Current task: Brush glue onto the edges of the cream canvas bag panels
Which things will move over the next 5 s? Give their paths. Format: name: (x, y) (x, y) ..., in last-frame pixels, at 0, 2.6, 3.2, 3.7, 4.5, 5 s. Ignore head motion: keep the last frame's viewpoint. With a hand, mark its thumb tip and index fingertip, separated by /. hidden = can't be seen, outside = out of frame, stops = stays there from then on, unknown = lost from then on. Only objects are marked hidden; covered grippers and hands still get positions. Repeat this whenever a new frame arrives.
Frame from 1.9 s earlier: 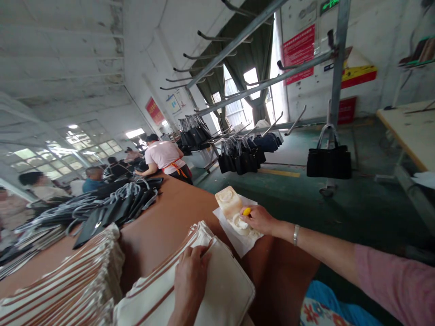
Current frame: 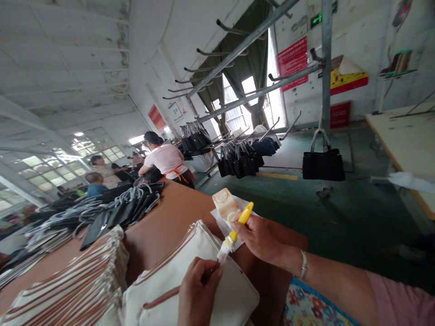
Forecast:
yellow-handled glue brush: (235, 233) (267, 227) (233, 249) (232, 253) (235, 254) (258, 247)
cream canvas panel with brown trim: (214, 297) hidden (206, 321) outside outside outside
left hand: (221, 267)/(220, 273) (206, 235)/(200, 245) (213, 282)/(213, 290) (219, 294)/(216, 303) (229, 317)/(228, 322) outside
right hand: (234, 222)/(238, 228) (269, 210)/(272, 222) (227, 241)/(232, 249) (230, 245)/(233, 254) (225, 240)/(233, 248) (251, 230)/(257, 244)

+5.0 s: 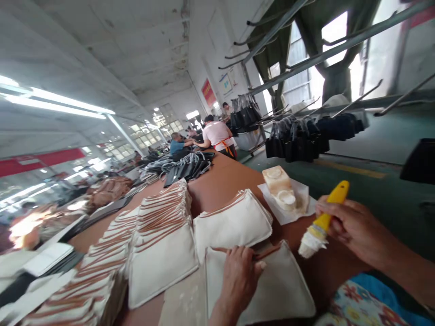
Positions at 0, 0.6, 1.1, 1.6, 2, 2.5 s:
yellow-handled glue brush: (324, 220) (319, 220) (317, 211) (340, 214) (345, 219) (315, 203)
cream canvas panel with brown trim: (260, 288) (148, 281) (160, 234) hidden hidden hidden
cream canvas panel with brown trim: (232, 225) (232, 225) (232, 225) (239, 213) (249, 215) (289, 241)
left hand: (264, 267)/(258, 262) (154, 244)/(150, 252) (183, 217)/(181, 212) (243, 198)/(242, 197) (248, 202)/(245, 208) (274, 225)/(272, 226)
right hand: (318, 202)/(321, 217) (317, 207)/(316, 214) (318, 198)/(325, 216) (340, 197)/(346, 217) (347, 200)/(342, 214) (317, 191)/(314, 202)

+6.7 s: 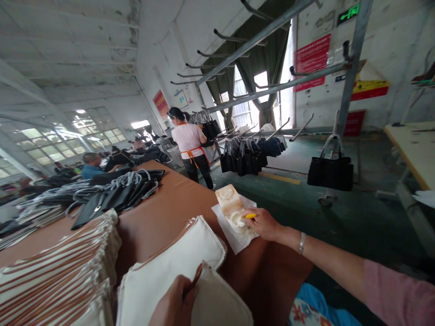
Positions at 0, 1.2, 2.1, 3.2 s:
yellow-handled glue brush: (249, 216) (240, 252) (259, 294) (299, 227)
cream canvas panel with brown trim: (211, 303) outside outside hidden
left hand: (193, 286)/(191, 298) (210, 312)/(212, 306) outside unknown
right hand: (245, 220)/(242, 222) (234, 245)/(237, 253) (246, 269)/(253, 281) (301, 210)/(301, 220)

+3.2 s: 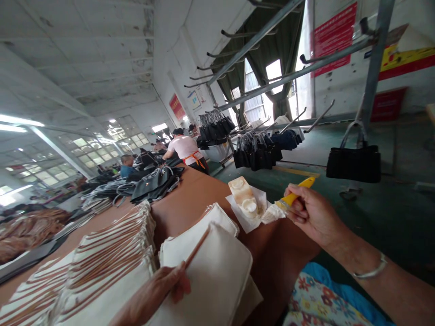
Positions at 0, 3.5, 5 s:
yellow-handled glue brush: (288, 200) (283, 217) (260, 210)
cream canvas panel with brown trim: (190, 235) (206, 238) (234, 257)
right hand: (290, 188)/(290, 195) (284, 206)/(282, 214) (256, 211)/(254, 213)

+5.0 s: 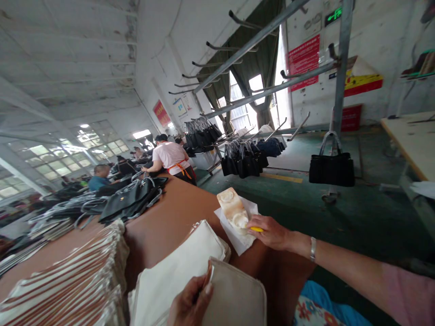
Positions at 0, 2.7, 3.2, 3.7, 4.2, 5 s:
yellow-handled glue brush: (254, 228) (295, 227) (261, 259) (224, 275) (232, 250) (244, 243)
cream canvas panel with brown trim: (228, 297) outside outside outside outside outside
left hand: (214, 283)/(218, 280) (110, 281)/(131, 299) (185, 297)/(180, 306) (204, 324)/(206, 304) outside/(211, 311) outside
right hand: (250, 231)/(248, 232) (291, 208)/(292, 219) (259, 240)/(266, 254) (219, 265)/(223, 273) (229, 240)/(233, 252) (241, 231)/(246, 244)

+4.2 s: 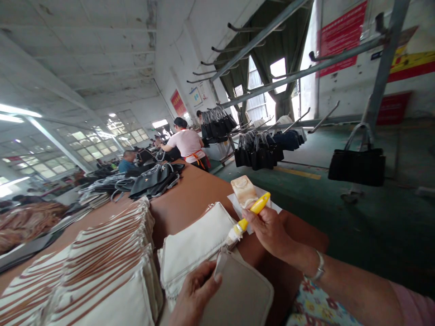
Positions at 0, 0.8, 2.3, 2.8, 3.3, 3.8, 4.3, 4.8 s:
yellow-handled glue brush: (246, 220) (257, 215) (279, 231) (278, 223) (293, 218) (301, 221) (313, 230) (319, 224)
cream canvas panel with brown trim: (235, 294) (249, 298) outside (92, 321) hidden hidden hidden hidden
cream canvas panel with brown trim: (196, 241) (196, 241) (196, 241) (196, 241) (211, 222) (221, 215) (230, 259) (229, 237)
left hand: (217, 274)/(225, 265) (236, 276)/(241, 281) outside (138, 272)/(133, 262) (207, 211)/(207, 214) (204, 219)/(205, 219) (207, 252)/(210, 247) (226, 223)/(224, 223)
right hand: (243, 212)/(246, 222) (255, 205)/(258, 217) (274, 216)/(275, 227) (276, 209)/(276, 220) (293, 202)/(291, 217) (301, 205)/(298, 219) (312, 210)/(310, 225) (319, 207)/(319, 222)

